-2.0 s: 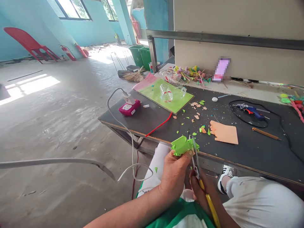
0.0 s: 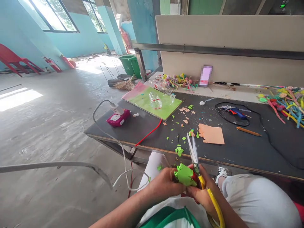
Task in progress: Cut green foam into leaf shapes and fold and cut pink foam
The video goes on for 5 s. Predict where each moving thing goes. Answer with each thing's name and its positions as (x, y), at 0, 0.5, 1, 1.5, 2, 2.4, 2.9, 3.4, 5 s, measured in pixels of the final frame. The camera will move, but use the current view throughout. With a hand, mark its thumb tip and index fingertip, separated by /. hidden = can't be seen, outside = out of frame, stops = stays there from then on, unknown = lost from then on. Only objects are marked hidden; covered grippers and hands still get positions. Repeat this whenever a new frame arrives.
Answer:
scissors with yellow and red handles: (200, 177) (207, 172) (212, 170) (211, 171) (213, 171) (211, 169) (210, 170) hidden (194, 191)
green foam piece: (185, 175) (190, 165) (196, 161) (195, 160) (196, 159) (195, 159) (193, 160) (167, 142) (177, 157)
small pink foam star: hidden (188, 178) (192, 172) (191, 171) (192, 170) (191, 171) (190, 170) (164, 153) (169, 163)
left hand: (186, 191)/(190, 190) (188, 175)/(191, 176) (192, 174)/(190, 173) (193, 172)/(190, 174) (184, 162)/(192, 171) (193, 174)/(192, 174) (190, 169)/(188, 175) (165, 153)/(162, 158) (172, 166)/(168, 171)
right hand: (182, 187)/(188, 170) (190, 174)/(196, 163) (195, 168)/(201, 161) (194, 168)/(201, 161) (196, 167)/(202, 158) (195, 168)/(202, 161) (195, 167)/(201, 159) unknown

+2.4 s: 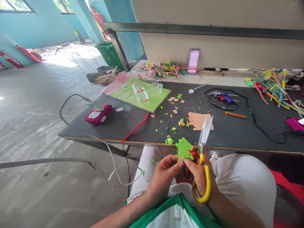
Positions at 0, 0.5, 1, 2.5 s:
scissors with yellow and red handles: (200, 156) (199, 156) hidden (184, 178)
green foam piece: (184, 148) (182, 149) (153, 135) (164, 149)
small pink foam star: (181, 160) (180, 159) (151, 147) (157, 156)
left hand: (183, 163)/(182, 163) (180, 158)/(178, 164) (152, 147)/(148, 152) (160, 158)/(156, 164)

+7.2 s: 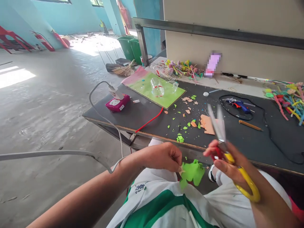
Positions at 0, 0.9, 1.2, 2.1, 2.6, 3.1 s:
scissors with yellow and red handles: (226, 153) (201, 157) (204, 155) stops
green foam piece: (192, 172) (198, 178) (199, 176) (198, 173) stops
small pink foam star: (182, 170) (193, 170) (194, 167) (195, 162) stops
left hand: (179, 169)/(177, 172) (190, 168)/(191, 173) (191, 160)/(193, 164) (200, 165)/(192, 166) (198, 163)/(191, 167) (197, 169)/(190, 168)
right hand: (215, 163)/(212, 151) (195, 172)/(192, 155) (197, 171)/(195, 153) (195, 167)/(196, 151) stops

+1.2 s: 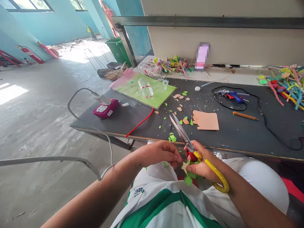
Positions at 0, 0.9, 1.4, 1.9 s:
left hand: (181, 160)/(183, 164) (189, 165)/(183, 166) (187, 163)/(182, 167) (187, 169)/(182, 168)

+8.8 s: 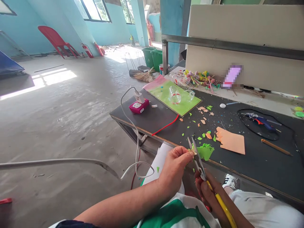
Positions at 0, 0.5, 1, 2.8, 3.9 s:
scissors with yellow and red handles: (206, 181) (207, 176) (208, 171) (212, 174) (230, 170)
green foam piece: (205, 151) (206, 149) (208, 143) (202, 144) (202, 144)
small pink foam star: (192, 153) (195, 150) (199, 144) (198, 153) (208, 169)
left hand: (194, 153)/(191, 159) (197, 151)/(194, 157) (202, 145)/(198, 150) (199, 155)/(193, 159) (211, 175)/(207, 172)

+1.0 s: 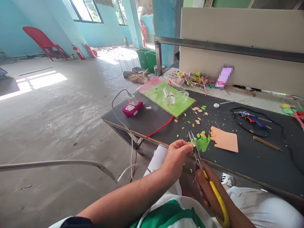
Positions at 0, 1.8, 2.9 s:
scissors with yellow and red handles: (203, 171) (207, 174) (223, 169)
green foam piece: (202, 143) (196, 144) (196, 144)
small pink foam star: (192, 145) (192, 154) (202, 169)
left hand: (195, 146)/(191, 151) (192, 156)/(187, 160) (205, 176)/(202, 173)
right hand: (197, 168)/(193, 169) (202, 171)/(198, 166) (205, 167)/(212, 161)

